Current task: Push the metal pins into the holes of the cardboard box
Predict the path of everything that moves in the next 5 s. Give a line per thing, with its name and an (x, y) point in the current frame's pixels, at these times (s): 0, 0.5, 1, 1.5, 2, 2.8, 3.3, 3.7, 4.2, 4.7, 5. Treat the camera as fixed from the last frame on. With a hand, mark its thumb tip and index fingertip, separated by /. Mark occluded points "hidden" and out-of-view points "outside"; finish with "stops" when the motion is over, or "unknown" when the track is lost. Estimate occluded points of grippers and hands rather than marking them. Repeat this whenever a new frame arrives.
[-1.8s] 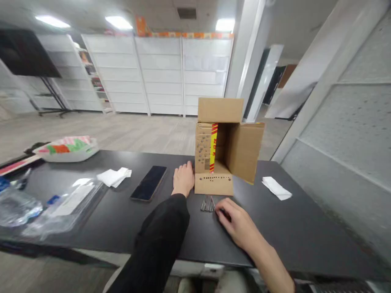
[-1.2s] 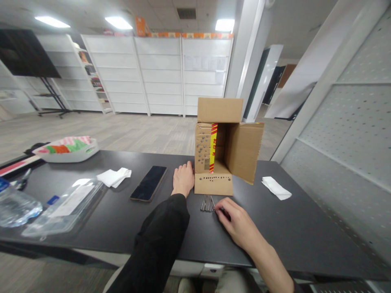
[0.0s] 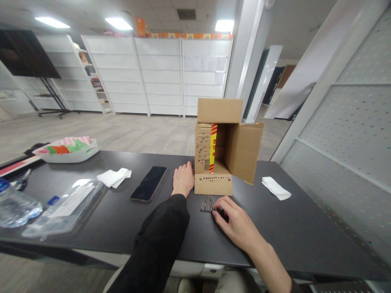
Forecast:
thin metal pin: (202, 204) (202, 204) (202, 204) (202, 204) (202, 204) (201, 204) (199, 204) (199, 203) (202, 196) (208, 181) (206, 173)
right hand: (217, 211)/(214, 212) (209, 209)/(207, 206) (200, 207)/(199, 196) (201, 210)/(200, 197) (201, 211)/(200, 197) (202, 211)/(200, 200) (200, 210)/(200, 200) (202, 205)/(200, 202) (205, 196)/(202, 200) (210, 181)/(206, 182) (211, 172)/(207, 172)

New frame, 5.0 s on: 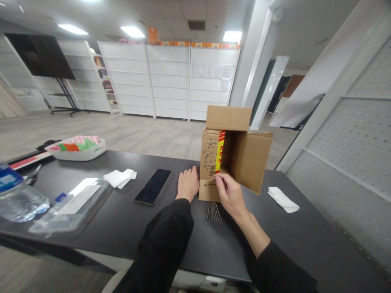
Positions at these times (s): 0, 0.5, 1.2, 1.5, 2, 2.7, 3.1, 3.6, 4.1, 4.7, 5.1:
left hand: (198, 175)/(196, 173) (198, 175)/(198, 172) (200, 174)/(198, 173) (198, 172)/(198, 173) (195, 168)/(198, 169) (197, 166)/(198, 167) stops
right hand: (217, 179)/(213, 179) (217, 179)/(213, 179) (212, 183)/(208, 184) (211, 184)/(208, 185) (210, 184)/(208, 185) (210, 185)/(208, 186) (210, 185)/(208, 187) (210, 186)/(208, 186) (211, 187)/(209, 188) (209, 203)/(211, 200) (205, 220)/(210, 206)

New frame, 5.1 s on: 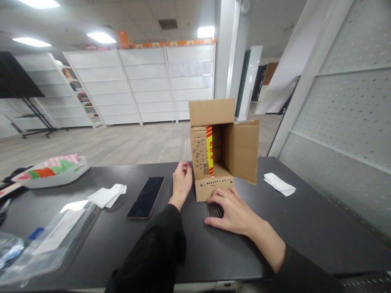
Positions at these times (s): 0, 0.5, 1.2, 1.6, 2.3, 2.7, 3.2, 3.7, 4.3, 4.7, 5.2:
thin metal pin: (208, 212) (208, 211) (208, 196) (212, 182) (209, 183) stops
right hand: (206, 222)/(209, 206) (206, 221)/(208, 207) (209, 196)/(210, 201) (215, 182)/(212, 183) (212, 183)/(209, 185) (210, 186)/(207, 186) (210, 188)/(206, 186) (211, 192)/(208, 193) (214, 205)/(209, 200) (212, 206)/(208, 202) (210, 208)/(210, 206)

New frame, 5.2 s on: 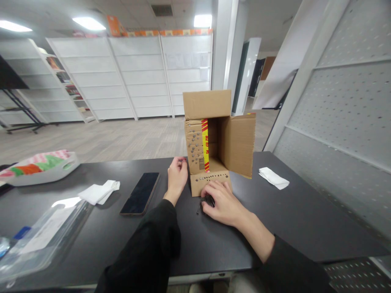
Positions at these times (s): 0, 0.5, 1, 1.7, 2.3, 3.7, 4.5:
thin metal pin: (199, 208) (199, 205) (199, 207) (199, 196) (206, 179) stops
right hand: (205, 203)/(205, 201) (199, 209)/(200, 203) (196, 217)/(199, 205) (199, 195)/(202, 198) (209, 181)/(206, 181) stops

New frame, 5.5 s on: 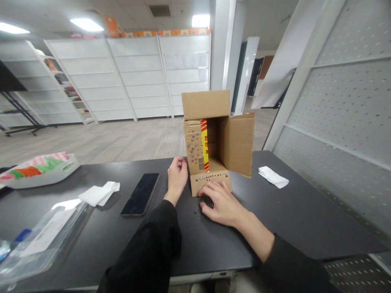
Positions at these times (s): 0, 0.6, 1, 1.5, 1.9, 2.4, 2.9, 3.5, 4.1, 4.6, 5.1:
thin metal pin: (198, 208) (198, 206) (198, 207) (197, 201) (204, 185) (210, 175) (206, 177) stops
thin metal pin: (208, 207) (208, 207) (208, 207) (208, 207) (208, 207) (208, 207) (208, 207) (208, 207) (208, 207) (203, 206) (198, 206)
right hand: (204, 203)/(201, 200) (196, 214)/(199, 205) (195, 215)/(199, 204) (198, 202)/(200, 203) (206, 185)/(204, 191) (214, 176)/(209, 176) (209, 179)/(206, 180) (210, 179)/(208, 181) (211, 181)/(208, 182) (211, 198)/(203, 192) (207, 200)/(202, 196)

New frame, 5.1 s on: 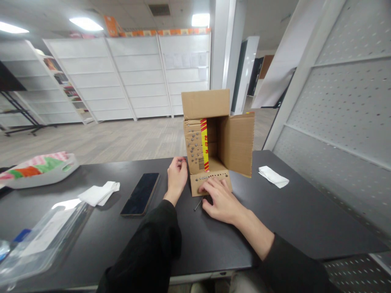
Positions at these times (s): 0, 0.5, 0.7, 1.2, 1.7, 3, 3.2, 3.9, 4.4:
thin metal pin: (198, 206) (198, 207) (198, 212) (198, 207) (206, 181) (212, 174) (210, 175) stops
right hand: (207, 199)/(202, 196) (205, 206)/(199, 206) (205, 207)/(200, 209) (203, 205)/(199, 207) (209, 182)/(209, 184) (212, 176)/(211, 177) (210, 177)/(209, 178) stops

